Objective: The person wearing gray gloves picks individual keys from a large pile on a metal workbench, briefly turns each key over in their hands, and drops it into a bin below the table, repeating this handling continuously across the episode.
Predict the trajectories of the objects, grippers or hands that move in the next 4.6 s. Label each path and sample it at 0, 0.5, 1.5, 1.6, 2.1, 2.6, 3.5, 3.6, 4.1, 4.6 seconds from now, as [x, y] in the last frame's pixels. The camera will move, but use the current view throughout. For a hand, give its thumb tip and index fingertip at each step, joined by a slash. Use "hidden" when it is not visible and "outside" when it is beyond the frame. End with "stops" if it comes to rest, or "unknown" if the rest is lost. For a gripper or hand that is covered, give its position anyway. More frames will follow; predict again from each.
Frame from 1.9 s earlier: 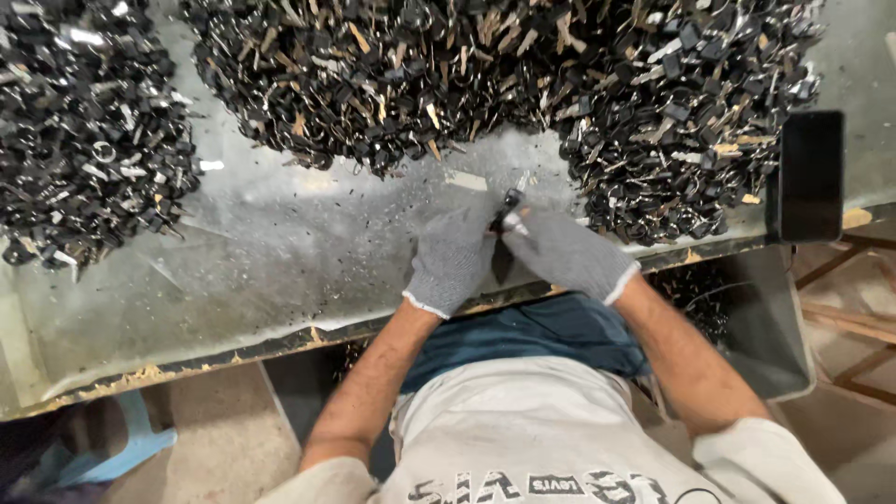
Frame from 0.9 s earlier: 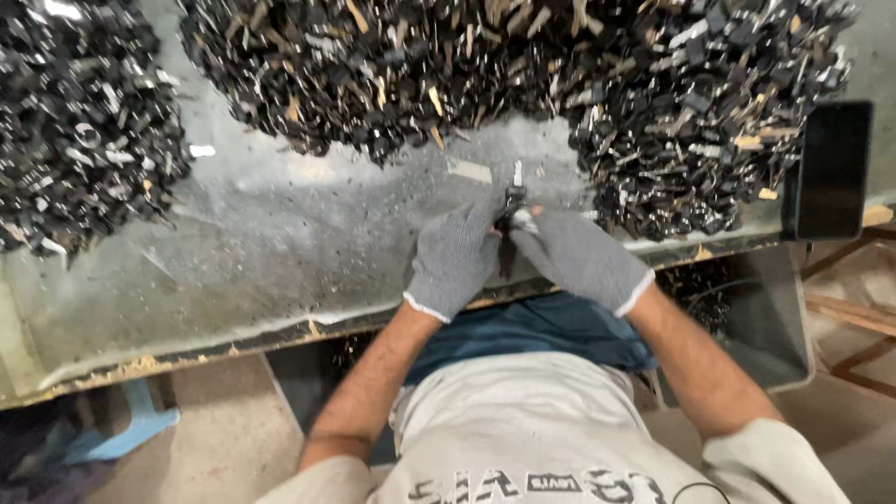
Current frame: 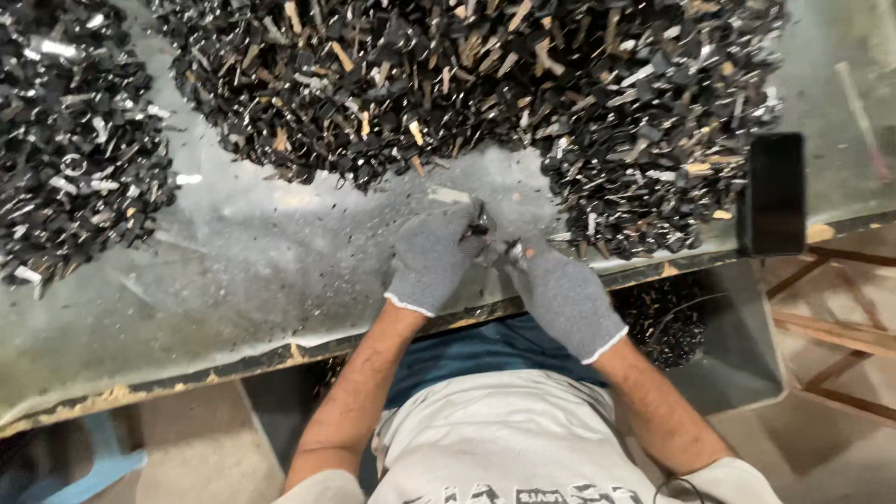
small metal cutting tool: [512, 252] [498, 237] [496, 262] [490, 256] [498, 258] [496, 253] [490, 244] [498, 251] hidden hidden
black-headed keys on a ring: [479, 225] [491, 220] [490, 244] [488, 241] [476, 248] hidden hidden hidden hidden hidden
left hand: [484, 242]/[469, 225] [478, 247]/[477, 219] [469, 260]/[467, 251] [472, 266]/[470, 258] [456, 271]/[454, 251] [557, 236]/[557, 216] [474, 252]/[475, 242] [475, 254]/[473, 234] [479, 271]/[484, 239] [475, 256]/[480, 235]
right hand: [515, 270]/[532, 242] [499, 261]/[515, 254] [505, 277]/[519, 260] [508, 270]/[516, 257] [498, 278]/[511, 257] [515, 309]/[524, 298] [498, 258]/[513, 242] [503, 267]/[519, 250] [514, 267]/[518, 252] [515, 248]/[521, 238]

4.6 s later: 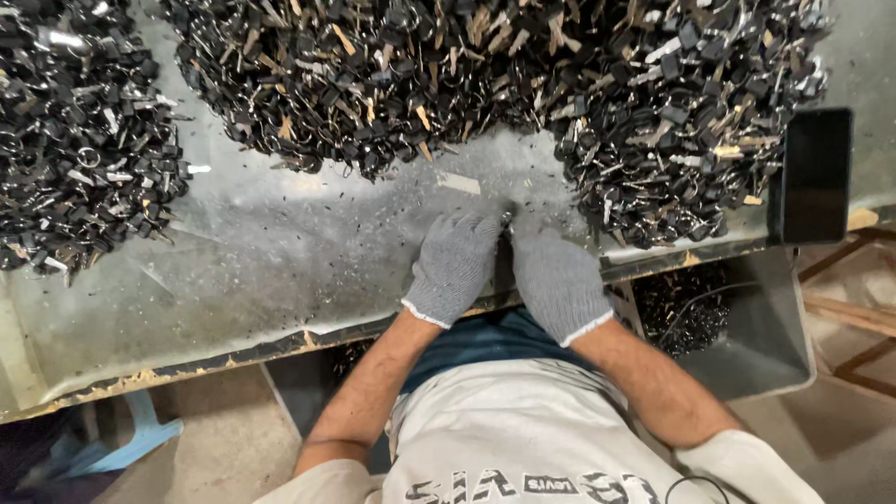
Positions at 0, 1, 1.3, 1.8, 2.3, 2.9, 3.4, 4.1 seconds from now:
small metal cutting tool: hidden [518, 237] [506, 240] [513, 231] [490, 259] [504, 246] [515, 235] [530, 238]
black-headed keys on a ring: [505, 216] [505, 227] [501, 215] [511, 211] [503, 221] [509, 207] [506, 223] [468, 249]
left hand: [489, 241]/[494, 220] [486, 239]/[484, 230] [485, 236]/[491, 221] [493, 240]/[491, 227] [499, 210]/[521, 189] [492, 233]/[501, 201] [483, 231]/[482, 221] [457, 268]/[453, 255]
right hand: [530, 233]/[536, 223] [521, 255]/[533, 234] [523, 251]/[526, 234] [530, 236]/[544, 221] [492, 278]/[510, 271] [523, 235]/[527, 206] [526, 252]/[542, 242] [526, 248]/[541, 222]

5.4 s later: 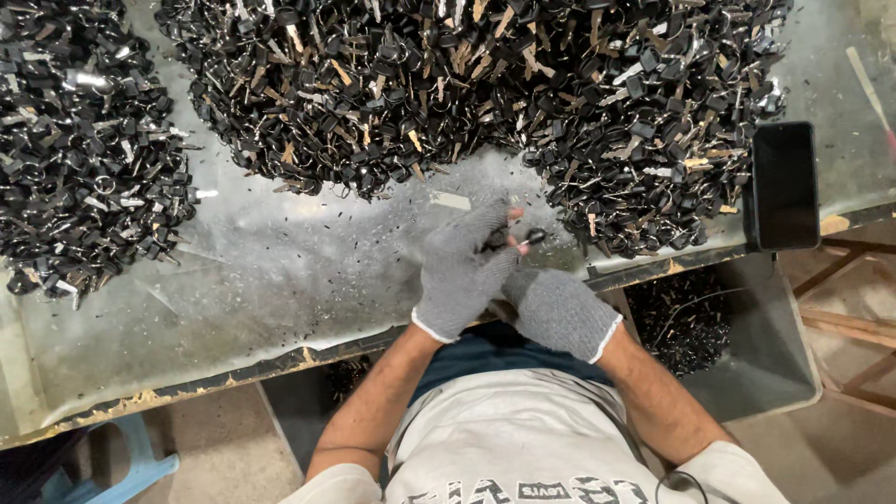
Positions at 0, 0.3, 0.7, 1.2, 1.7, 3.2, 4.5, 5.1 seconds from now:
small metal cutting tool: hidden [515, 255] [501, 246] [498, 254] [505, 242] [504, 254] [511, 266] [498, 246]
black-headed keys on a ring: [515, 239] [488, 227] [506, 226] [500, 226] [489, 229] [497, 234] [504, 235] [499, 227]
left hand: [517, 251]/[512, 214] [478, 244]/[479, 218] [481, 258]/[480, 233] [481, 248]/[470, 196] [479, 254]/[480, 225] [477, 271]/[478, 244] [485, 245]/[484, 214] [481, 256]/[477, 234]
right hand: [492, 303]/[502, 287] [516, 272]/[532, 248] [519, 261]/[525, 235] [517, 268]/[524, 239] [511, 258]/[525, 249] [499, 276]/[507, 271] [512, 284]/[530, 238] [504, 261]/[512, 239]

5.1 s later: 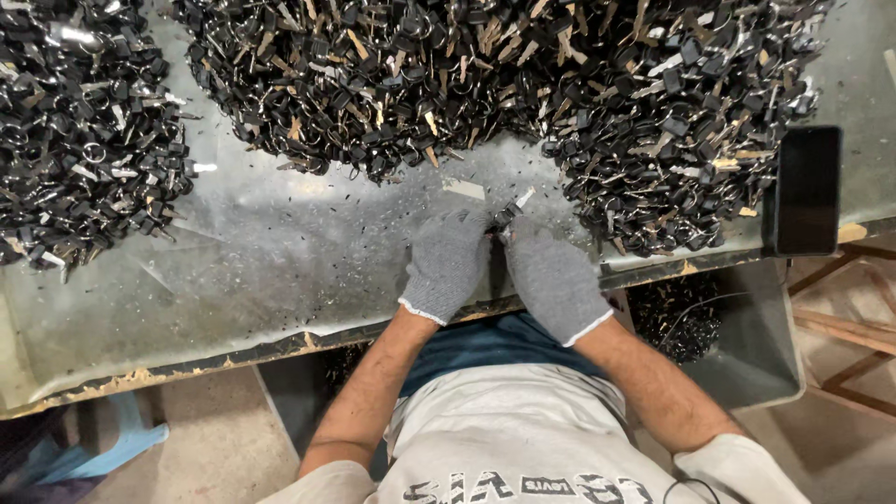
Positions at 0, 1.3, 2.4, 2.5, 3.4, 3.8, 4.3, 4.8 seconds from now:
small metal cutting tool: [505, 235] [514, 244] [512, 244] [506, 242] [510, 241] [521, 236] [512, 228] [518, 219]
left hand: [487, 244]/[484, 221] [483, 249]/[478, 229] [519, 205]/[520, 191] [547, 159]/[552, 124] [482, 244]/[487, 217] [486, 246]/[484, 231] [488, 239]/[493, 201] [487, 243]/[483, 217]
right hand: [511, 251]/[519, 229] [521, 258]/[534, 218] [513, 269]/[530, 262] [513, 254]/[521, 237] [503, 257]/[520, 244] [505, 250]/[518, 237] [516, 247]/[531, 237] [506, 237]/[515, 230]

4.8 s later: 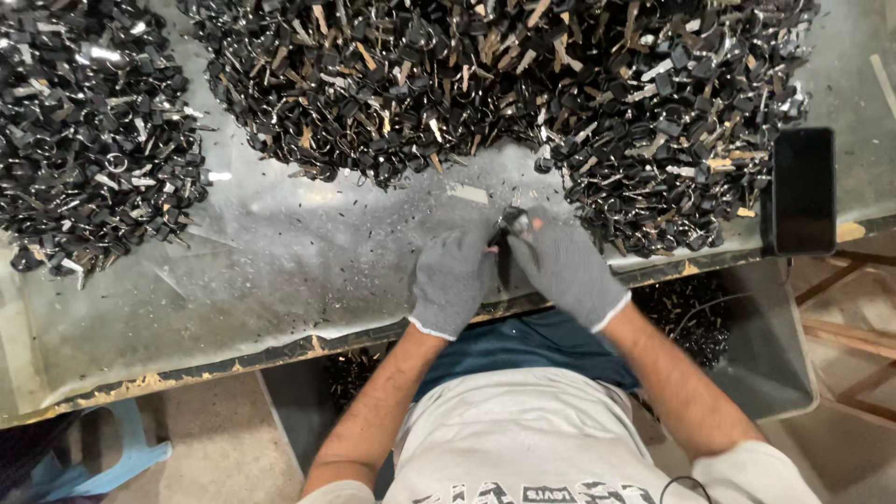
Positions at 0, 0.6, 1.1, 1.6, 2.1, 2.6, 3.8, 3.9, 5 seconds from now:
small metal cutting tool: [521, 225] [520, 243] [530, 263] [518, 278] [516, 273] [526, 260] [508, 238] hidden hidden
black-headed keys on a ring: [510, 220] [513, 230] [514, 240] [504, 215] [499, 201] [504, 221] stops
left hand: [491, 250]/[487, 224] [492, 268]/[490, 250] [486, 254]/[498, 241] [507, 256]/[501, 199] [499, 225]/[492, 185] [499, 238]/[487, 206] [486, 246]/[490, 209] [490, 248]/[490, 211] [482, 256]/[489, 212]
right hand: [510, 243]/[518, 237] [513, 259]/[530, 247] [530, 283]/[544, 272] [516, 296]/[527, 274] [516, 291]/[526, 280] [523, 278]/[541, 275] [514, 254]/[524, 240] [525, 257]/[529, 245] [525, 261]/[534, 234]

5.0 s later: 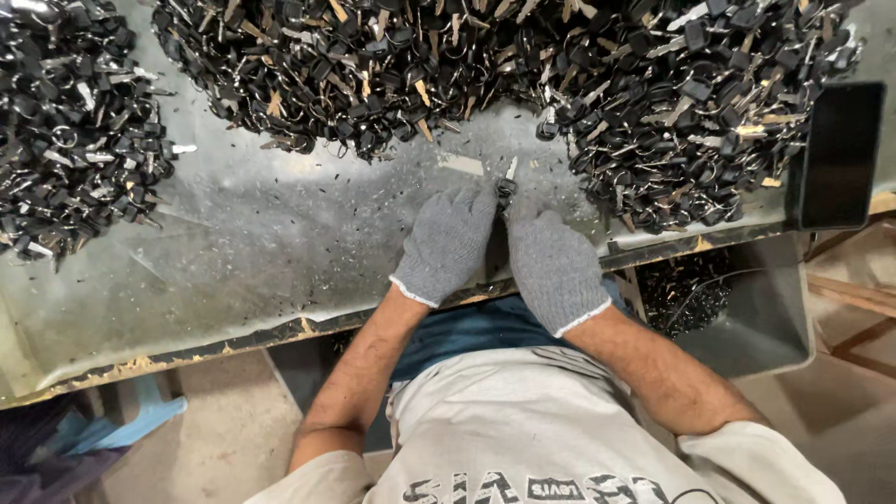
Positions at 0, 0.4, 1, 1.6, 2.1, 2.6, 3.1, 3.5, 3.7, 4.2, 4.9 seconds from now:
small metal cutting tool: hidden hidden [507, 203] [512, 215] [511, 214] [511, 213] [510, 212] [521, 213] [526, 214] [509, 233] [512, 234]
black-headed keys on a ring: [505, 189] [507, 177] [494, 179] [495, 200] [500, 189] [501, 203] [501, 195] [512, 197] [508, 198] [492, 212] [495, 215]
left hand: [479, 224]/[487, 177] [481, 217]/[488, 185] [480, 208]/[484, 169] [486, 218]/[481, 191] [483, 217]/[488, 177] [483, 226]/[487, 197] [485, 228]/[484, 194] [488, 236]/[499, 209] [490, 230]/[471, 200] [485, 230]/[480, 200] [484, 236]/[485, 209]
right hand: [526, 230]/[536, 202] [519, 224]/[522, 201] [518, 219]/[524, 210] [508, 230]/[519, 214] [523, 229]/[524, 202] [521, 221]/[524, 181] [531, 233]/[533, 207] [510, 254]/[513, 218] [509, 228]/[519, 216] [517, 242]/[529, 221] [507, 251]/[520, 243]

